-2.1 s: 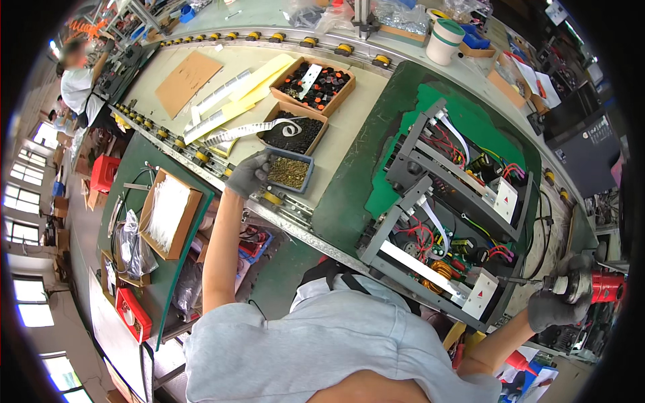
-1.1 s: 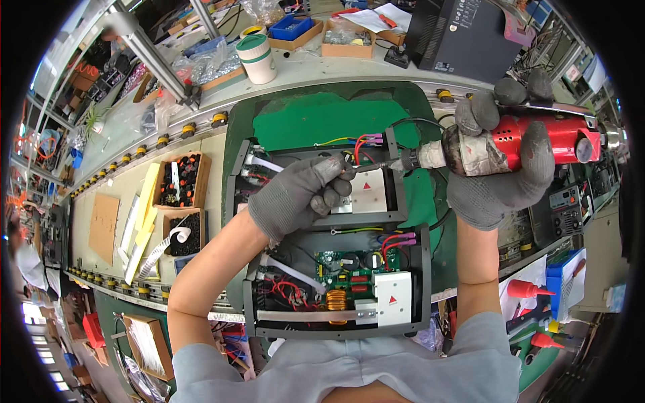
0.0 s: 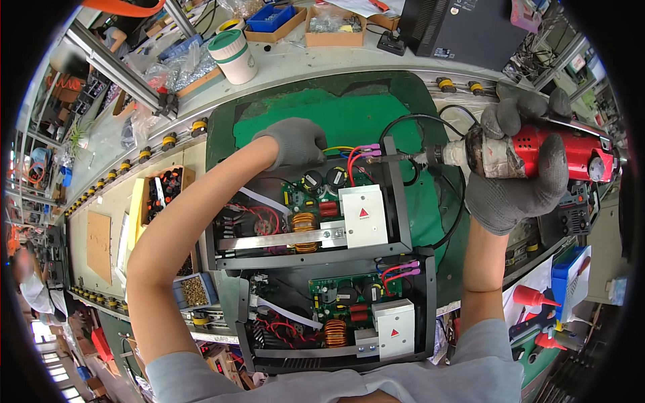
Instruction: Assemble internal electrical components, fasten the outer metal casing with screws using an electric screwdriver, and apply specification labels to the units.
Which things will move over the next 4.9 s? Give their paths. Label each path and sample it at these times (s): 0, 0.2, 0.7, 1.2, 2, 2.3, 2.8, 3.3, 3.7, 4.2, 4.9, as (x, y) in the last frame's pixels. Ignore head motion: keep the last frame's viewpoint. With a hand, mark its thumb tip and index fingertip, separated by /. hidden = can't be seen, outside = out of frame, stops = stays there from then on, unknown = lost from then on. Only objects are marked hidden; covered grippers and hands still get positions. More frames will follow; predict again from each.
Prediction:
red power screwdriver: (529, 153) (518, 160) (496, 146) (473, 135) (462, 109) (445, 88) (413, 72) (448, 79) (574, 195) (563, 344) (551, 344)
left hand: (320, 156)/(315, 148) (331, 143)/(325, 140) (356, 139)/(346, 149) (366, 146)/(355, 154) (360, 151)/(357, 160) (353, 157)/(351, 161) (348, 161)/(346, 159) (345, 150)/(342, 151) (217, 323)/(223, 317) (302, 322)/(296, 316) (350, 237)/(371, 217)
right hand: (560, 161)/(556, 97) (545, 163)/(548, 103) (500, 140)/(498, 91) (425, 138)/(441, 82) (398, 126)/(404, 79) (383, 111)/(388, 70) (356, 98)/(367, 88) (394, 91)/(398, 75) (582, 187)/(584, 132) (569, 352)/(610, 302) (557, 360)/(594, 305)

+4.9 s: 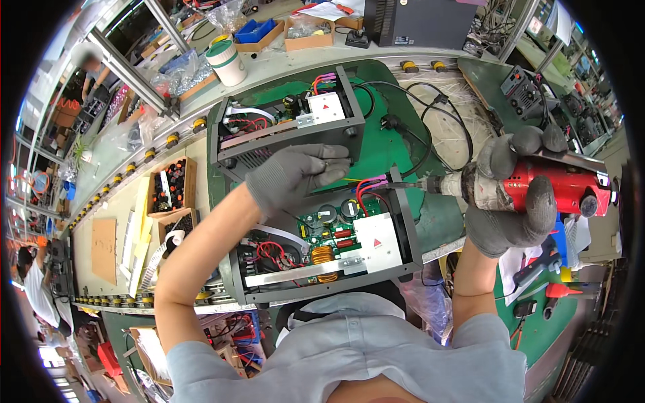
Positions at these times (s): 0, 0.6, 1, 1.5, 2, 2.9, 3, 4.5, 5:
red power screwdriver: (526, 185) (499, 152) (484, 147) (488, 159) (509, 178) (477, 173) (475, 171) (404, 118) (428, 142)
left hand: (324, 166)/(342, 153) (335, 153)/(344, 170) (339, 154)/(339, 181) (337, 162)/(337, 160) (334, 174)/(335, 169) (367, 182)/(355, 178) (367, 183)/(354, 179) (368, 181)/(369, 175) (363, 187)/(374, 185)
right hand: (542, 195)/(549, 133) (516, 154)/(513, 106) (497, 144)/(495, 98) (510, 172)/(519, 115) (522, 189)/(528, 131) (460, 174)/(466, 133) (463, 175)/(466, 133) (354, 144)/(367, 111) (363, 157)/(380, 127)

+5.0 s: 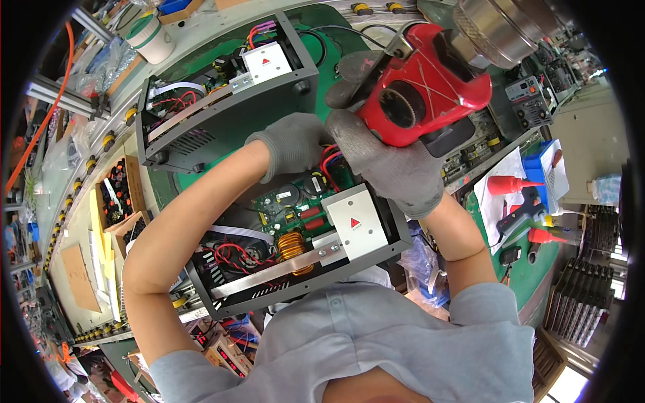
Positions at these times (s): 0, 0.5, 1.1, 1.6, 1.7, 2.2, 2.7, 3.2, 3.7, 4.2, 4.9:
red power screwdriver: (418, 96) (357, 68) (431, 76) (538, 149) (545, 161) (535, 161) (527, 161) (496, 135) (477, 115) (450, 104) (465, 101)
left hand: (325, 148)/(338, 143) (330, 150)/(336, 140) (327, 155)/(334, 150) (341, 147)/(352, 157) (342, 147)/(357, 160) (338, 143)/(337, 168) (301, 139)/(304, 116) (314, 148)/(304, 153) (329, 148)/(318, 161) (320, 149)/(306, 149) (320, 147)/(310, 145)
right hand: (326, 121)/(347, 78) (296, 115)/(312, 63) (339, 108)/(349, 58) (552, 151)/(559, 88) (562, 161)/(567, 101) unknown

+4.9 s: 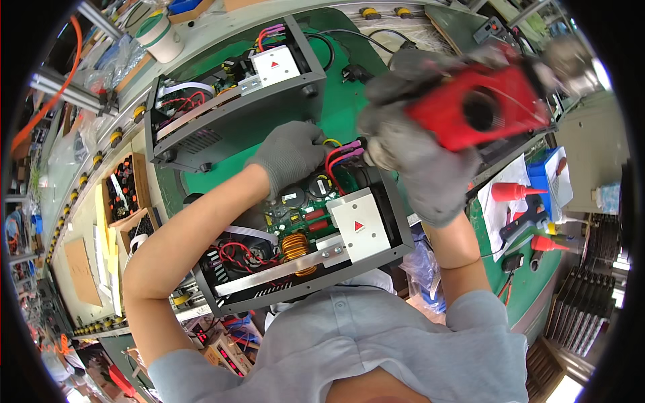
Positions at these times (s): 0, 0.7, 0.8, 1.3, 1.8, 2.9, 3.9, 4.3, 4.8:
red power screwdriver: (469, 109) (539, 195) (545, 200) (548, 203) (524, 185) (442, 107) (411, 81) (399, 83) (443, 22)
left hand: (325, 151)/(316, 148) (323, 140)/(345, 169) (325, 138)/(344, 167) (334, 141)/(332, 171) (314, 142)/(313, 125) (323, 154)/(309, 155) (323, 152)/(312, 151) (323, 152)/(313, 151) (139, 173)/(131, 161)
right hand: (371, 117)/(394, 66) (562, 199)/(576, 138) (565, 218)/(583, 152) (564, 218)/(583, 139) (536, 188)/(548, 118) (366, 144)/(371, 90) (343, 121)/(345, 73) (335, 118)/(341, 75) (411, 61)/(407, 27)

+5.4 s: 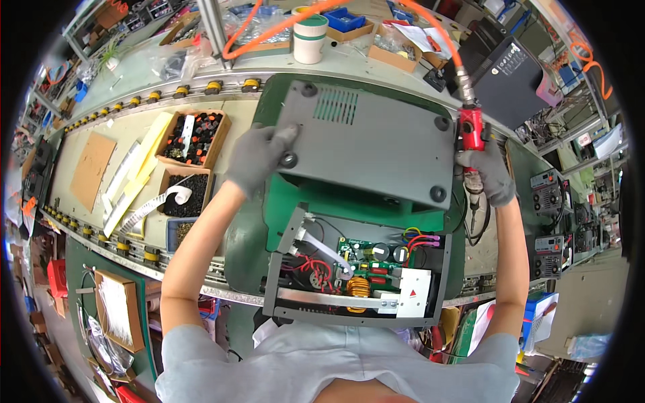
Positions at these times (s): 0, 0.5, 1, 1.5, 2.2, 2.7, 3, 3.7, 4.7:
red power screwdriver: (471, 134) (480, 285) (500, 258) (535, 294) (557, 218) (527, 103) (469, 50) outside (318, 9)
gray metal electrical unit: (365, 143) (341, 135) stops
gray metal electrical unit: (358, 270) (355, 268) (345, 247) (340, 232) stops
left hand: (296, 128)/(289, 143) (293, 318)/(274, 259) (278, 246)/(272, 220) (207, 189)/(208, 178) (168, 186)/(171, 183) (278, 127)/(298, 119) (283, 115)/(300, 133) (254, 95)/(276, 96) (226, 172)/(238, 161)
right hand: (458, 156)/(458, 139) (469, 293)/(477, 269) (490, 263)/(488, 240) (534, 302)/(552, 243) (578, 233)/(567, 126) (574, 98)/(548, 17) (497, 35)/outside outside (275, 28)/(282, 28)

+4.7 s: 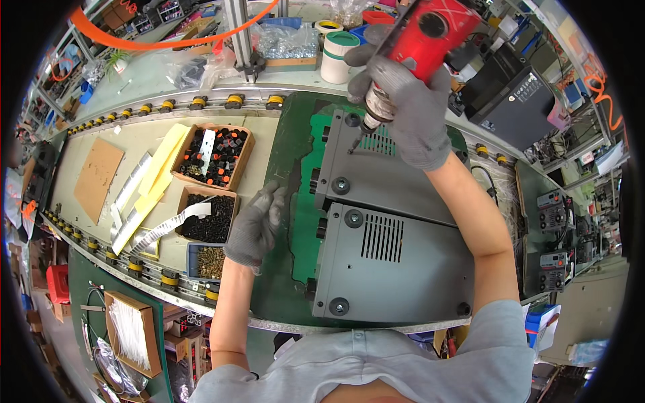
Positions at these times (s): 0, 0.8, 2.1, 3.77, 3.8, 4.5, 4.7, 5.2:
red power screwdriver: (415, 50) (374, 47) (605, 253) (513, 108) (513, 108) (589, 276) (587, 300) (584, 310)
left hand: (263, 197)/(273, 185) (263, 202)/(273, 189) (411, 217)/(417, 236) (400, 170)/(404, 170) (403, 172)/(406, 171) (429, 250)/(428, 268) (439, 268)/(439, 284) (447, 267)/(444, 277)
right hand: (366, 60)/(369, 60) (333, 61)/(337, 41) unknown

